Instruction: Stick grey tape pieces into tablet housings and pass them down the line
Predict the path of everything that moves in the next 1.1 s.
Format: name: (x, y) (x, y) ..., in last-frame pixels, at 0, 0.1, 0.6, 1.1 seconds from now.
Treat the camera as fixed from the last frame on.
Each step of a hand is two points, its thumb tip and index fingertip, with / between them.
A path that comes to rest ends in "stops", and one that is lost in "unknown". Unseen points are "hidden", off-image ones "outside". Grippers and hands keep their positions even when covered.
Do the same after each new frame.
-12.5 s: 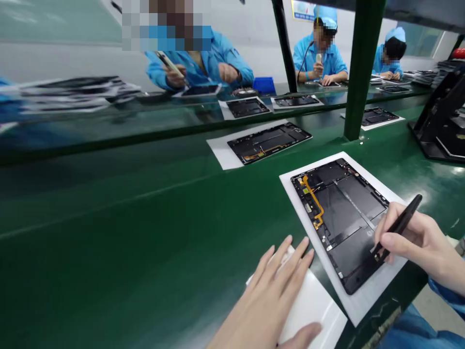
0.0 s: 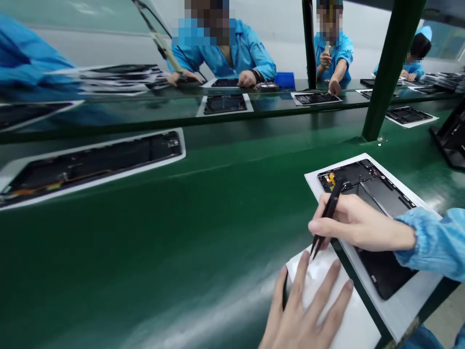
black tweezers: (328, 216) (319, 215) (318, 231) (315, 230)
left hand: outside/(350, 284) outside/(350, 287) (353, 327)/(358, 287) (349, 322)/(359, 288)
right hand: (296, 229)/(319, 233) (293, 229)/(313, 235) (300, 242)/(314, 246) (299, 241)/(309, 246)

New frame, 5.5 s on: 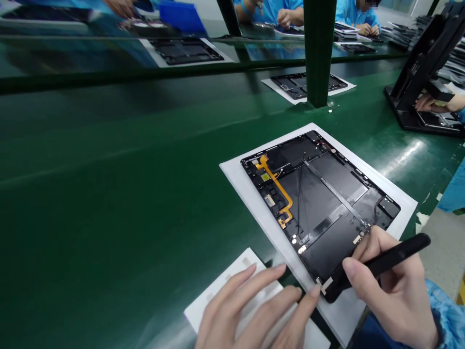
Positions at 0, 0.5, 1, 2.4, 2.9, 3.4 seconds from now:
black tweezers: (381, 263) (376, 262) (392, 293) (374, 259) (366, 259) (376, 245)
right hand: (340, 262)/(362, 293) (335, 259)/(360, 289) (335, 280)/(355, 310) (338, 284)/(351, 281) (331, 276)/(345, 283) (344, 255)/(356, 265)

